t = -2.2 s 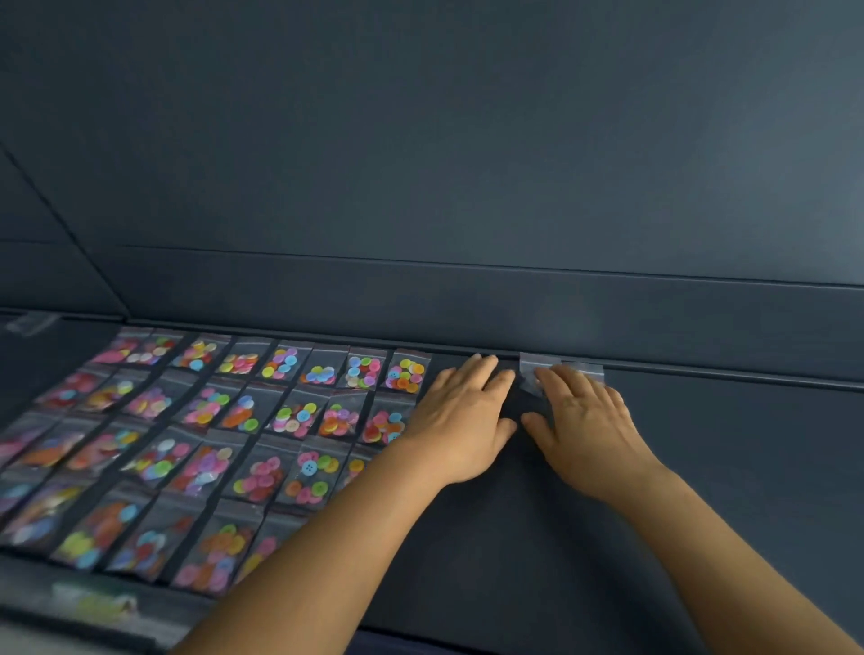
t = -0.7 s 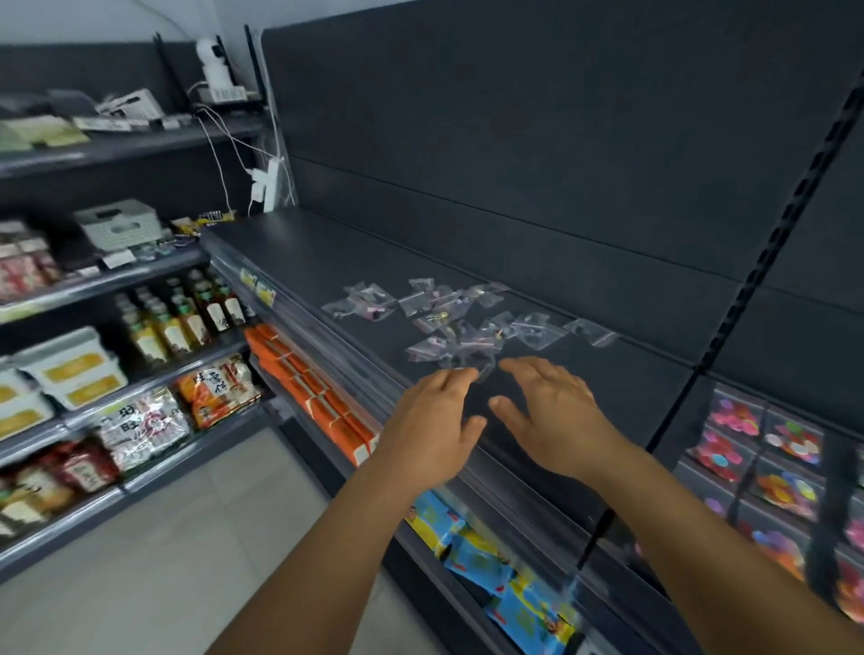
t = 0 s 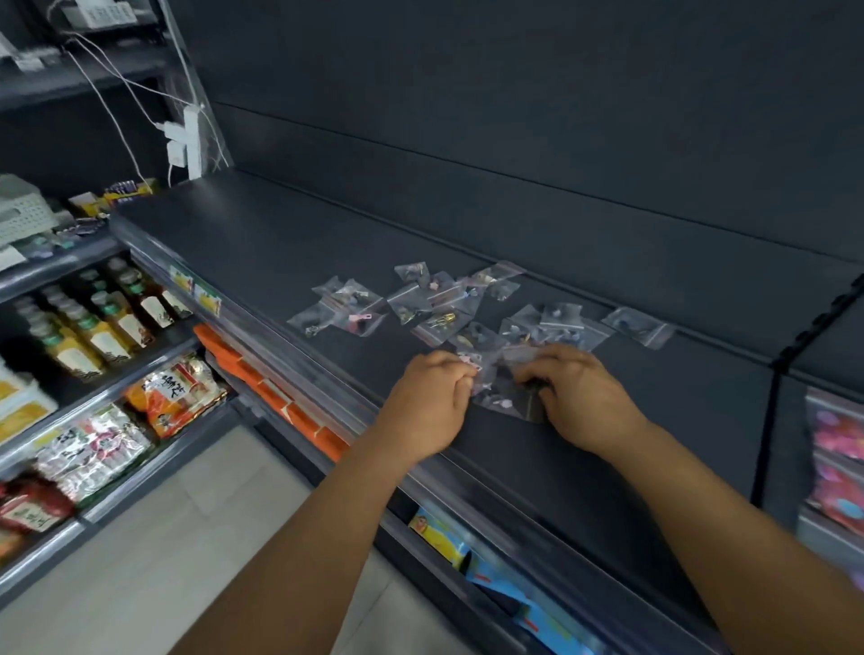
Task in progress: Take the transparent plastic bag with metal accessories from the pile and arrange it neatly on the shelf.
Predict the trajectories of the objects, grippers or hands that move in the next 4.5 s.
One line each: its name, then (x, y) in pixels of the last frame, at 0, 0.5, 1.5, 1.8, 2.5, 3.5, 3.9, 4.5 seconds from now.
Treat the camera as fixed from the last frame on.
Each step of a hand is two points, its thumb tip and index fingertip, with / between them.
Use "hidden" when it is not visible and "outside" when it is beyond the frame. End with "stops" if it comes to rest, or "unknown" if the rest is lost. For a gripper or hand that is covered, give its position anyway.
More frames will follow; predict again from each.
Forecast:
clear zip bag with pale pink metal accessories: (470, 362) (478, 392) (582, 394) outside hidden hidden hidden hidden
clear zip bag with dark metal accessories: (517, 359) (534, 379) (643, 399) outside hidden hidden hidden hidden
left hand: (465, 374)/(477, 365) (449, 375)/(506, 364) (599, 358)/(586, 371) outside unknown
right hand: (551, 389)/(513, 379) (543, 397)/(555, 361) (648, 404)/(647, 415) outside unknown

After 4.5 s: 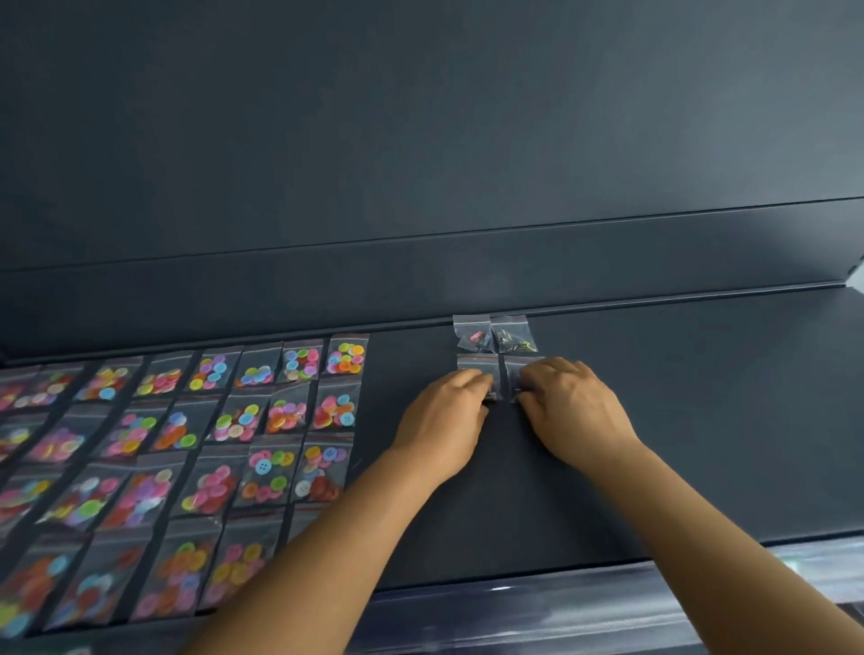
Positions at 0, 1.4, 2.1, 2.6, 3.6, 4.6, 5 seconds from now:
clear zip bag with dark metal accessories: hidden outside outside outside outside outside (3, 614)
left hand: (485, 399)/(490, 361) outside outside outside outside outside (6, 590)/outside
right hand: (525, 387)/(521, 380) outside outside outside outside outside (77, 599)/(55, 597)

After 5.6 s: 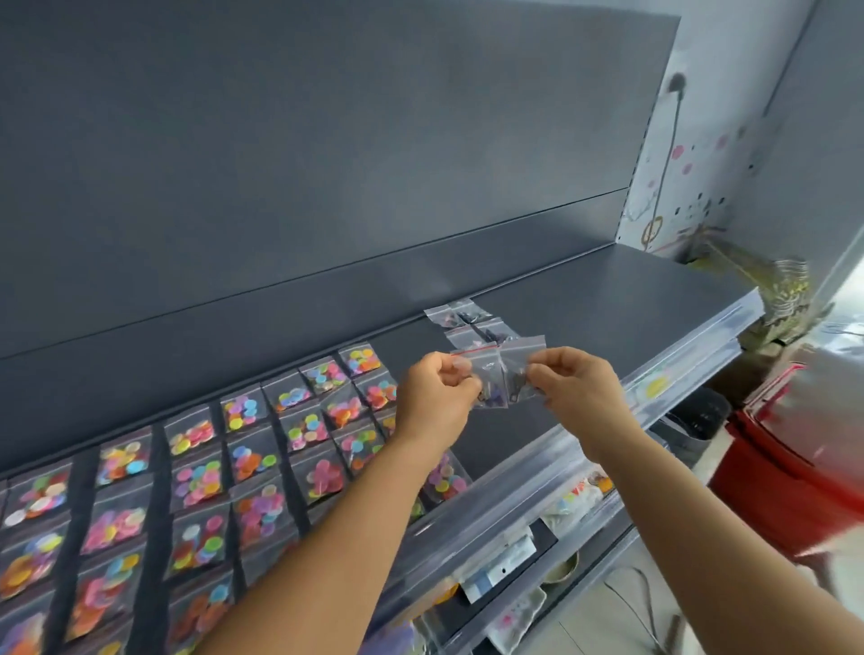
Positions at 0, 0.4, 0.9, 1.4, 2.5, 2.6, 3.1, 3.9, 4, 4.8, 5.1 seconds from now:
clear zip bag with bluish metal accessories: (485, 375) (486, 324) (492, 297) stops
clear zip bag with dark metal accessories: (522, 367) (520, 319) (518, 289) stops
left hand: (473, 379)/(472, 368) (480, 327)/(476, 317) (488, 294)/(482, 286) (492, 293)/(483, 280) (467, 341)/(450, 307) (467, 340)/(451, 305) (444, 336)/(417, 306) outside outside outside outside
right hand: (528, 366)/(525, 366) (530, 316)/(532, 316) (527, 284)/(524, 284) (520, 289)/(521, 273) (481, 325)/(451, 309) (482, 324)/(452, 309) (450, 328)/(427, 304) outside outside outside outside

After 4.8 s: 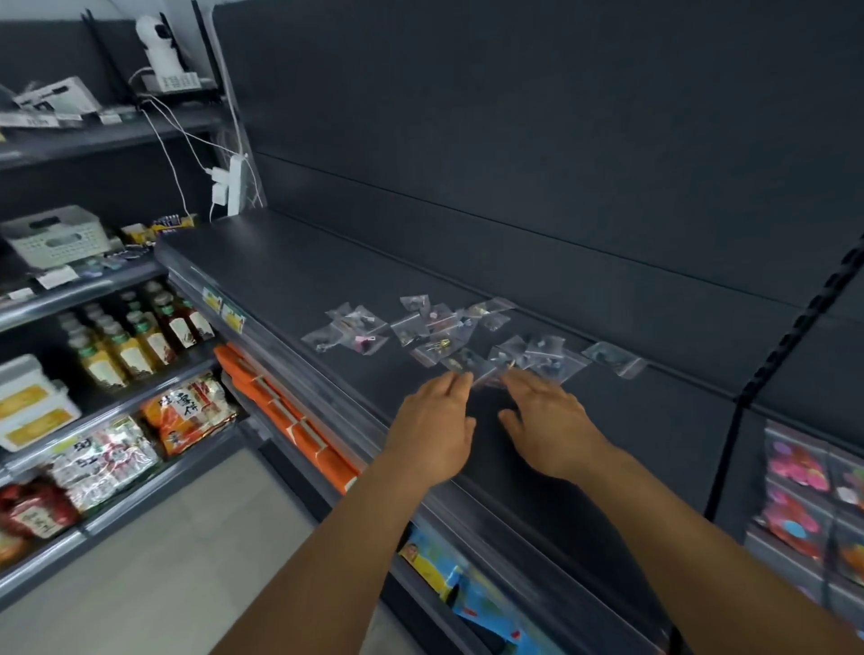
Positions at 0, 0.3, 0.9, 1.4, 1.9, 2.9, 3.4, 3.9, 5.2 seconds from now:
clear zip bag with brassy metal accessories: (468, 363) (468, 363) (474, 395) (471, 392) (652, 454) hidden hidden hidden hidden
clear zip bag with dark metal accessories: (505, 359) (502, 361) (502, 408) (504, 410) (731, 459) hidden hidden hidden hidden
left hand: (474, 411)/(468, 360) (470, 390)/(472, 353) (454, 382)/(489, 360) (465, 392)/(465, 387) (658, 454)/(651, 453) unknown
right hand: (499, 407)/(502, 365) (496, 404)/(499, 372) (527, 411)/(502, 374) (518, 418)/(523, 411) (711, 476)/(712, 472) unknown

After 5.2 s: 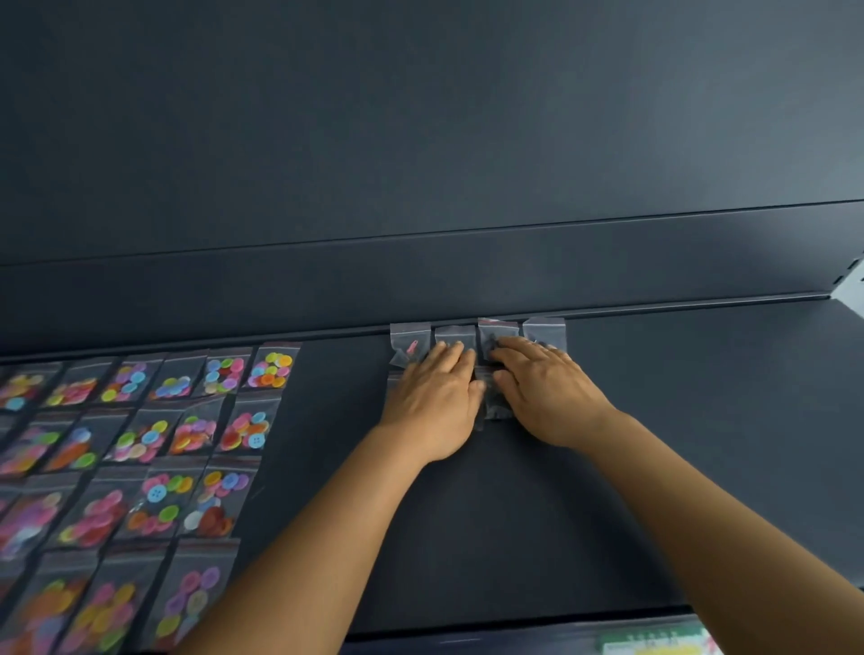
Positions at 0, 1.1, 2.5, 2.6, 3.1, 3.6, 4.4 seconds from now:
clear zip bag with brassy metal accessories: (491, 397) (502, 394) (510, 393) stops
left hand: (479, 376)/(468, 340) (466, 391)/(445, 343) (525, 444)/(518, 388) (527, 442)/(518, 383) (337, 463)/(314, 386) outside outside
right hand: (496, 367)/(489, 345) (519, 371)/(511, 346) (541, 425)/(542, 396) (539, 421)/(540, 388) (346, 453)/(354, 374) outside outside

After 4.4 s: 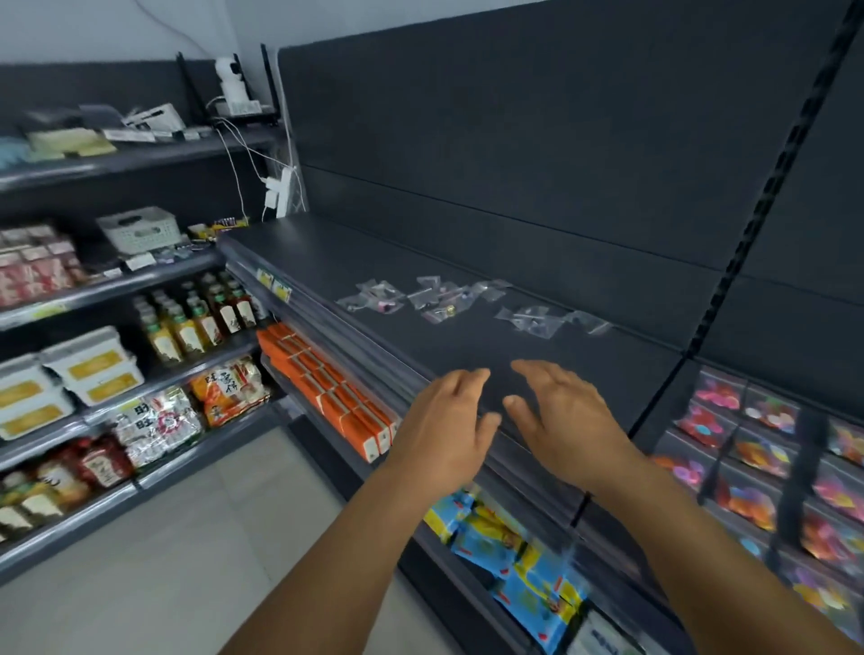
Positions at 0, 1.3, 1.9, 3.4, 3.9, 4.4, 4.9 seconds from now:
clear zip bag with silver metal accessory: (352, 303) (359, 264) (369, 280) (646, 378) outside hidden hidden
clear zip bag with pink metal accessory: (386, 305) (379, 283) (384, 290) (694, 409) hidden hidden hidden
left hand: (500, 404)/(487, 353) (390, 307)/(405, 304) (401, 316)/(400, 300) (708, 461)/(708, 440) outside unknown
right hand: (506, 393)/(512, 354) (422, 317)/(413, 319) (416, 324)/(427, 315) (745, 467)/(745, 462) outside unknown

